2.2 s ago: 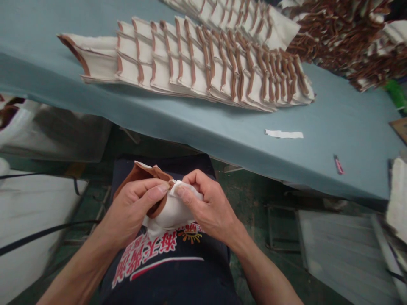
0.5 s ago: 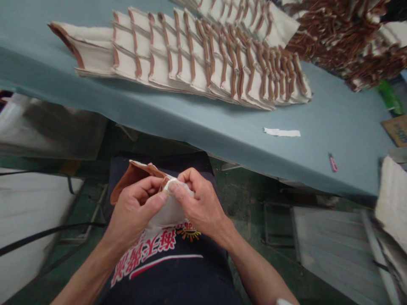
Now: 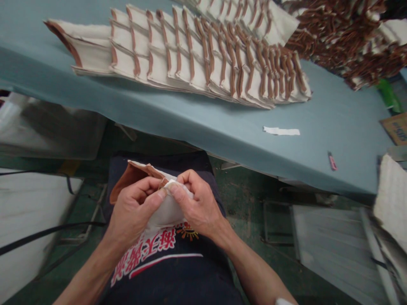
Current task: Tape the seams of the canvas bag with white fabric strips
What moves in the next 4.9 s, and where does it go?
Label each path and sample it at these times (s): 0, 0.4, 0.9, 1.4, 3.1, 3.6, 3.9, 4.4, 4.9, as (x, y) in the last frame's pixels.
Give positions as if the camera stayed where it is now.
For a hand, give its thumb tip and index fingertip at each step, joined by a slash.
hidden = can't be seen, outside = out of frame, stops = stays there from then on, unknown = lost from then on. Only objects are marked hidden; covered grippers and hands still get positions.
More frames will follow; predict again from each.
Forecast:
cream canvas bag with brown lining: (158, 201) (156, 199) (153, 199) (153, 202) hidden hidden hidden (171, 200) (137, 217)
white fabric strip: (177, 186) (175, 191) (170, 195) (174, 198) hidden hidden hidden (163, 215) (140, 236)
left hand: (170, 191)/(166, 194) (166, 195)/(164, 201) (163, 197)/(162, 201) (160, 202)/(161, 207) unknown
right hand: (167, 186)/(176, 192) (166, 191)/(171, 197) (163, 195)/(166, 202) (158, 195)/(171, 198) (246, 189)/(243, 192) (230, 180)/(231, 175) (226, 178)/(227, 175) (191, 162)/(186, 152) (73, 229)/(79, 161)

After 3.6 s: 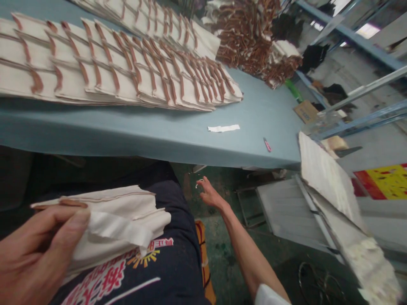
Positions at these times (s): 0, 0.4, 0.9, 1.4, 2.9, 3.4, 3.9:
cream canvas bag with brown lining: hidden hidden (87, 238) outside outside outside (22, 304)
white fabric strip: hidden hidden (72, 261) outside outside outside outside
right hand: (195, 185)/(196, 180) (190, 184)/(193, 181) (129, 183)/(125, 172) unknown

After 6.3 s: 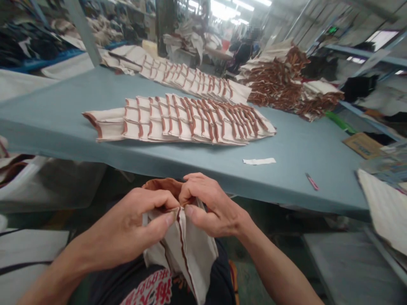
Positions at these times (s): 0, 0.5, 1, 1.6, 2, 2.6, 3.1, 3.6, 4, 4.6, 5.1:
cream canvas bag with brown lining: (181, 241) (172, 247) (170, 252) (174, 252) (183, 251) (191, 246) (191, 251) (184, 254) (170, 256) (164, 241) (175, 243)
left hand: (170, 213)/(170, 230) (159, 222)/(157, 245) (157, 230)/(149, 248) (152, 225)/(148, 243) (154, 222)/(160, 225) (135, 227)/(164, 220) (151, 228)/(165, 221) (155, 230)/(157, 241) (155, 236)/(141, 255) (129, 212)/(127, 228) (149, 214)/(161, 204)
right hand: (188, 209)/(189, 216) (158, 237)/(175, 226) (165, 227)/(171, 229) (168, 222)/(166, 227) (173, 220)/(175, 224) (169, 221)/(176, 222) (167, 223)/(173, 223) (169, 228)/(170, 233) (167, 239)/(177, 238) (181, 215)/(186, 209) (171, 224)/(180, 220)

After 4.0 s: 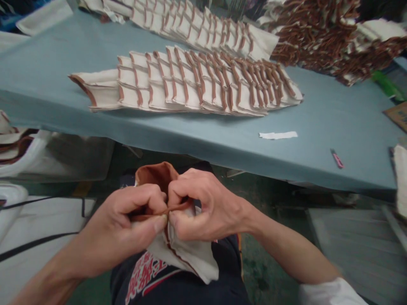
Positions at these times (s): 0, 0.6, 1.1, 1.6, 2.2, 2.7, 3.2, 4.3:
cream canvas bag with brown lining: (181, 233) (173, 217) (186, 220) (191, 219) (186, 220) (186, 222) (187, 224) (172, 187)
left hand: (163, 212)/(151, 230) (134, 188)/(134, 203) (156, 190)/(168, 179) (176, 176)/(177, 189) (173, 183)/(174, 195) (174, 184)/(173, 196) (169, 183)/(175, 192) (161, 174)/(166, 183)
right hand: (177, 216)/(187, 216) (191, 192)/(196, 186) (181, 203)/(190, 198) (173, 194)/(193, 181) (170, 193)/(188, 186) (175, 188)/(190, 191) (177, 180)/(189, 185) (183, 190)/(176, 185)

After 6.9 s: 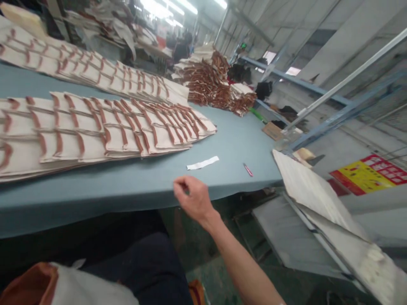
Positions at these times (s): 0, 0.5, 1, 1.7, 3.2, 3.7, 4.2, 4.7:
white fabric strip: (203, 164) (202, 166) (158, 221) outside outside outside outside outside
right hand: (173, 188)/(171, 188) (195, 168)/(196, 165) (144, 215)/(150, 219) outside outside outside outside outside

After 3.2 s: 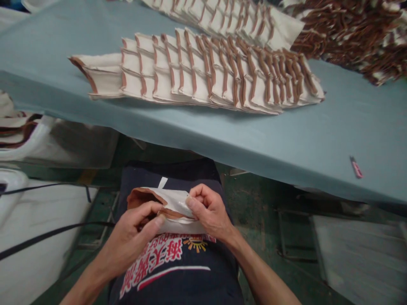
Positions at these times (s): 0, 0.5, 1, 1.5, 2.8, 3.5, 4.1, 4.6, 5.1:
cream canvas bag with brown lining: (169, 213) (165, 211) (166, 210) (169, 208) (168, 196) (170, 193) (162, 195) (167, 206) (166, 214)
white fabric strip: (178, 202) (181, 208) (183, 207) (187, 207) (182, 203) (183, 199) (179, 199) (177, 202) (171, 207)
left hand: (165, 216)/(166, 224) (165, 202)/(171, 218) (166, 201)/(176, 215) (170, 199)/(179, 213) (173, 203)/(177, 210) (173, 199)/(181, 205) (178, 200)/(182, 204) (168, 195)/(176, 200) (169, 192)/(166, 203)
right hand: (182, 200)/(189, 205) (173, 204)/(179, 211) (175, 204)/(184, 209) (176, 205)/(188, 208) (174, 198)/(186, 203) (177, 196)/(188, 204) (181, 190)/(189, 201) (177, 183)/(185, 199) (171, 190)/(179, 206)

